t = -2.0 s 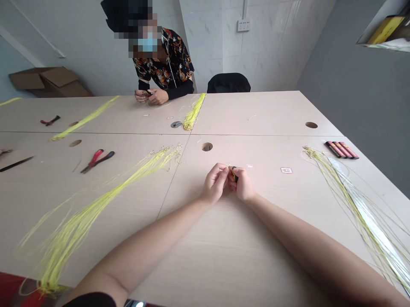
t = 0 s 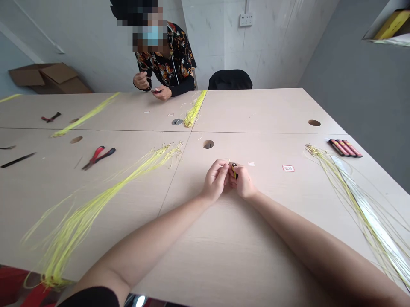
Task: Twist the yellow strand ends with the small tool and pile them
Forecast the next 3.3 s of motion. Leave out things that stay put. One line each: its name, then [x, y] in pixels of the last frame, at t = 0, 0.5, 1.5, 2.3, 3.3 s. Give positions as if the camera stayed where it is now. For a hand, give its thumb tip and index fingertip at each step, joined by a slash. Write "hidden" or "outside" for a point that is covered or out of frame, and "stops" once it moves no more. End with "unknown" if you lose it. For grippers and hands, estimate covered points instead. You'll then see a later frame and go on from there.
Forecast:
small black and yellow tool: [234, 171] [234, 171] [241, 165] [244, 166] [253, 163]
thin yellow strand with metal end: [229, 164] [229, 163] [228, 165] [228, 166] [242, 168]
left hand: [229, 165]/[228, 172] [229, 165]/[228, 172] [226, 165]/[225, 172] [226, 166]/[226, 174] [240, 193]/[239, 186]
right hand: [232, 168]/[234, 176] [231, 166]/[233, 175] [229, 166]/[232, 169] [229, 162]/[230, 166] [244, 154]/[244, 157]

